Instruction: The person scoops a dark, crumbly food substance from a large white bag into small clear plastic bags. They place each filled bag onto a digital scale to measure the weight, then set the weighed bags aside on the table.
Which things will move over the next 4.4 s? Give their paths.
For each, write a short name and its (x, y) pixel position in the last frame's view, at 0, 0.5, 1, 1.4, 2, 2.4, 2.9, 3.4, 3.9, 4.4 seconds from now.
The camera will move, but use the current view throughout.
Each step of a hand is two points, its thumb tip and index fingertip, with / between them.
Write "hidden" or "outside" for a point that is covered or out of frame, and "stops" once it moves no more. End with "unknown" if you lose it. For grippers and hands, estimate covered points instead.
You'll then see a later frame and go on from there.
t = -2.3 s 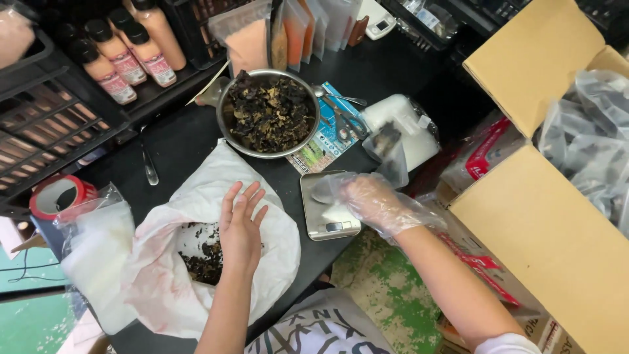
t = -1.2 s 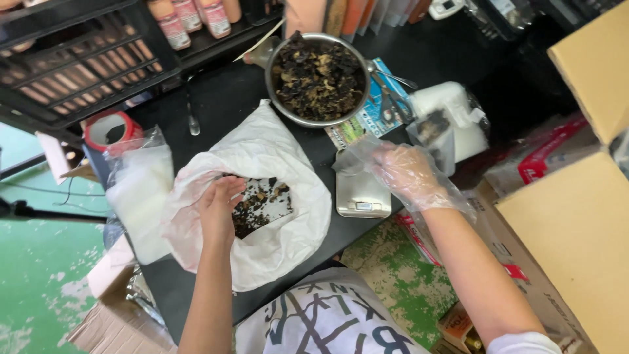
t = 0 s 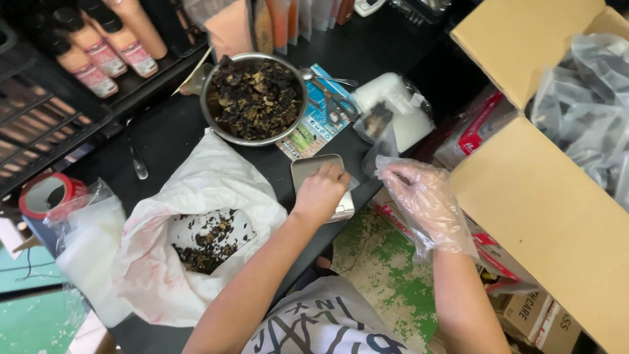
clear zip pouch of dark dried food: (344, 184) (344, 184) (319, 192) (322, 227) (304, 315) (307, 320) (301, 328) (228, 315) (160, 339) (169, 336)
left hand: (340, 184)/(341, 181) (302, 168)/(298, 169) (319, 205)/(308, 171) (345, 234)/(334, 196) (303, 252)/(316, 239) (306, 261)/(323, 262) (307, 264)/(330, 262) (254, 309)/(252, 273) (179, 327)/(185, 314) (191, 325)/(193, 312)
right hand: (383, 176)/(381, 170) (382, 182)/(379, 178) (324, 191)/(324, 194) (337, 215)/(337, 207) (322, 308)/(316, 302) (337, 326)/(324, 311) (338, 328)/(317, 319) (234, 258)/(231, 262) (226, 239)/(206, 238) (173, 232)/(180, 211)

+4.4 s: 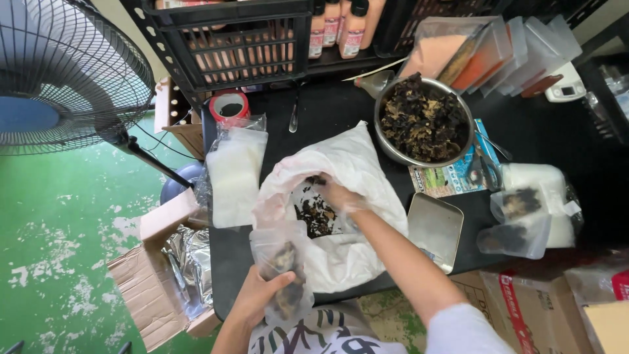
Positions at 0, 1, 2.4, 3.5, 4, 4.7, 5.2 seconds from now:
clear zip pouch of dark dried food: (282, 267) (354, 296) (413, 249) (439, 215) stops
left hand: (295, 270)/(295, 261) (366, 283)/(373, 277) (420, 217)/(426, 195) (423, 220)/(428, 206) (387, 213)/(401, 223) (314, 221)/(316, 212) (322, 230)/(317, 224)
right hand: (308, 188)/(315, 174) (383, 263)/(374, 269) (460, 251)/(464, 253) (531, 238)/(524, 234) (506, 225)/(505, 219) (495, 232)/(492, 225) (489, 235)/(487, 229)

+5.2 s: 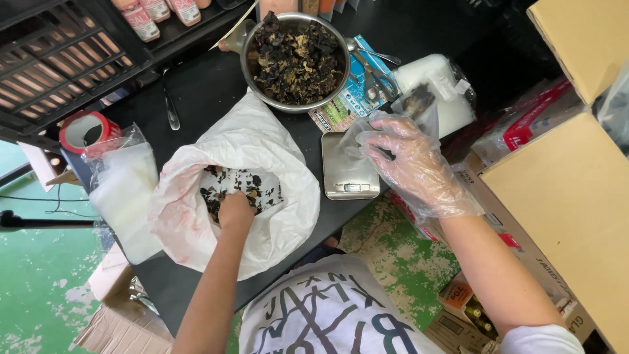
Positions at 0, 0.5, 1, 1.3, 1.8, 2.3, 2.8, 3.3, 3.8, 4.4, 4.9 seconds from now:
left hand: (249, 209)/(241, 206) (246, 193)/(244, 188) (366, 122)/(366, 113) (383, 123)/(382, 121) (256, 200)/(257, 204) (246, 214)/(259, 203) (284, 183)/(280, 171) (364, 128)/(379, 122) (256, 203)/(257, 204) (252, 214)/(253, 211) (295, 166)/(292, 163)
right hand: (367, 150)/(365, 144) (377, 154)/(374, 145) (434, 145)/(433, 138) (452, 156)/(451, 147) (407, 156)/(405, 147) (386, 154)/(384, 145) (408, 154)/(408, 143) (443, 160)/(442, 149) (425, 160)/(422, 151) (408, 165)/(405, 149) (429, 168)/(425, 156)

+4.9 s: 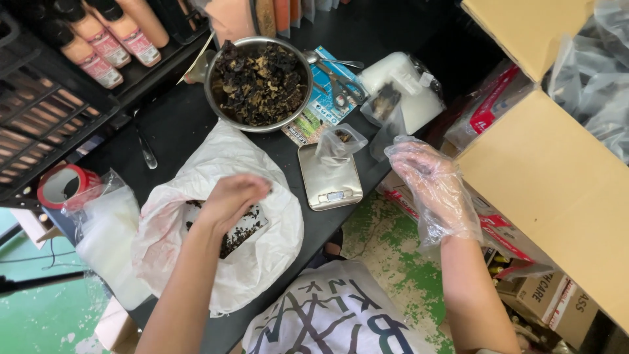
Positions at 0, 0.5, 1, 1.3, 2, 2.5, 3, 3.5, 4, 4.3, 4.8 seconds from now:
clear zip pouch of dark dried food: (338, 146) (338, 146) (338, 146) (338, 146) (327, 252) (324, 264) (332, 265) (336, 267) (334, 268) (328, 281) (325, 280)
left hand: (270, 186)/(268, 184) (339, 132)/(344, 131) (334, 143)/(339, 138) (251, 226)/(255, 218) (345, 250)/(334, 234) (333, 256)/(322, 271) (346, 290)/(339, 240) (346, 280)/(341, 265) (337, 267)/(338, 250) (333, 261)/(324, 228) (326, 255)/(326, 245)
right hand: (394, 169)/(390, 157) (434, 172)/(431, 162) (422, 171)/(418, 163) (380, 164)/(379, 150) (337, 239)/(325, 233) (317, 247)/(328, 258) (327, 248)/(336, 257) (319, 254)/(315, 264) (292, 239)/(287, 234) (303, 246)/(313, 245) (308, 241)/(318, 238)

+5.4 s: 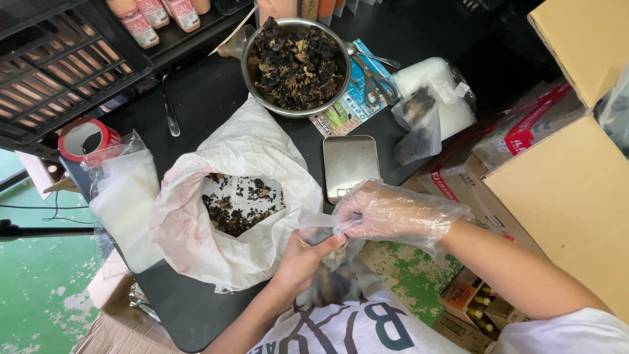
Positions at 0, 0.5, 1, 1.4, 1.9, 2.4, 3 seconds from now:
clear zip pouch of dark dried food: (330, 264) (336, 248) (377, 133) (404, 117) (419, 120) stops
left hand: (344, 236)/(345, 230) (357, 223)/(356, 215) (404, 114)/(400, 112) (422, 118)/(416, 92) (314, 147)/(315, 137) (155, 244)/(144, 228) (172, 224)/(166, 220)
right hand: (346, 227)/(354, 238) (381, 218)/(393, 225) (455, 126)/(461, 132) (438, 129)/(449, 123) (335, 148)/(340, 118) (200, 228)/(188, 196) (154, 238)/(158, 221)

